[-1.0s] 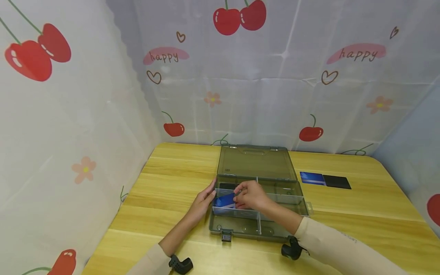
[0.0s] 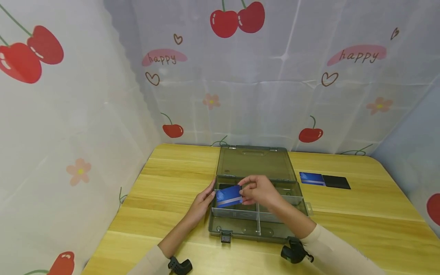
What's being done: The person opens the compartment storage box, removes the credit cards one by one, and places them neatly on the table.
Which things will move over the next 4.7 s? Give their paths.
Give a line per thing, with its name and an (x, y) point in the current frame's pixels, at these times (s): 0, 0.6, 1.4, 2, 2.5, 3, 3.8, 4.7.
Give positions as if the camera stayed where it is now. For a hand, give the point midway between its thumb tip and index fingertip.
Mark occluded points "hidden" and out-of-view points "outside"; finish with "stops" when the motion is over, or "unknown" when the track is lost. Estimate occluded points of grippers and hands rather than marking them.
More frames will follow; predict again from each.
blue credit card: (229, 196) (234, 196) (244, 193) (253, 187) (262, 182) (270, 179) (285, 175) (297, 176)
right hand: (241, 189) (247, 189) (259, 187) (267, 181) (276, 177) (284, 175) (299, 173) (312, 173)

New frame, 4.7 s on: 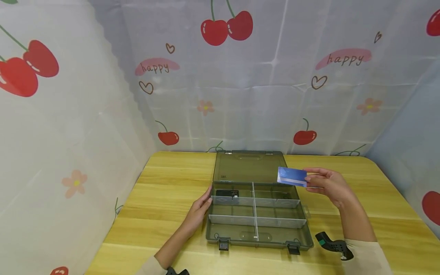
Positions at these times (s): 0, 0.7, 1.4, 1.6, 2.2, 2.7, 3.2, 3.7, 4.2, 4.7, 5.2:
blue credit card: (292, 177) (297, 179) (303, 180) (306, 180) (312, 180) (316, 182) (317, 185) (317, 187) (317, 190) stops
right hand: (307, 175) (311, 177) (316, 179) (318, 179) (324, 179) (329, 180) (329, 183) (328, 186) (328, 187) (326, 190) (329, 191)

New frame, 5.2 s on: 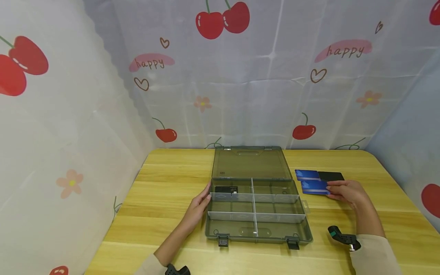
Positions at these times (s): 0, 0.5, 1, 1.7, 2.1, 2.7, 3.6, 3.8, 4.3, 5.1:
right hand: (329, 186) (329, 186) (329, 184) (332, 184) (333, 183) (331, 182) (329, 173) (323, 180) (314, 194) (315, 197)

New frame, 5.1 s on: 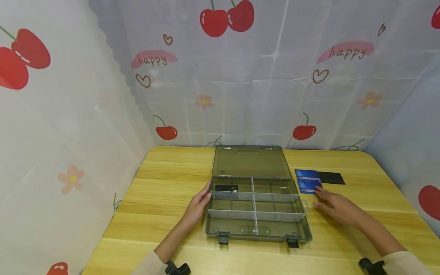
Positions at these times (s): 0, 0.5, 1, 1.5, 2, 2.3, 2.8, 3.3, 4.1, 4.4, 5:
right hand: (314, 197) (316, 189) (307, 180) (289, 179) (273, 183) (268, 184) (260, 181) (255, 179) (249, 174) (245, 176) (239, 179)

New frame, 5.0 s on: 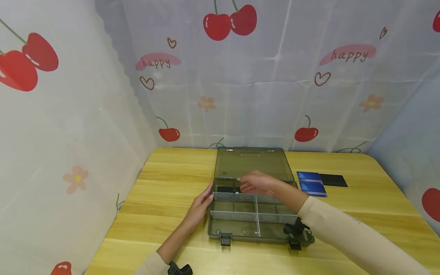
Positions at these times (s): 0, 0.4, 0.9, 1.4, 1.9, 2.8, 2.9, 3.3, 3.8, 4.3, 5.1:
right hand: (241, 181) (240, 182) (239, 181) (240, 182) (239, 182) (239, 182) (238, 183) (236, 182) (232, 182) (232, 182) (238, 178)

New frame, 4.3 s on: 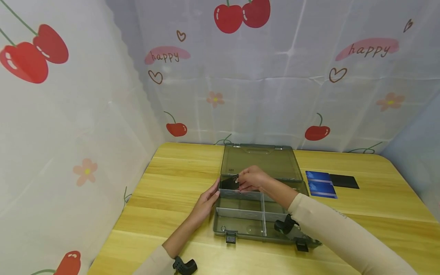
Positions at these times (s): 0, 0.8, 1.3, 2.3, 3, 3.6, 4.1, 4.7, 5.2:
black credit card: (230, 183) (234, 182) (237, 179) (243, 177) (250, 177) (256, 179) (265, 179) (277, 176) (289, 172)
right hand: (239, 179) (245, 176) (249, 176) (257, 174) (264, 175) (270, 178) (279, 178) (291, 175) (305, 172)

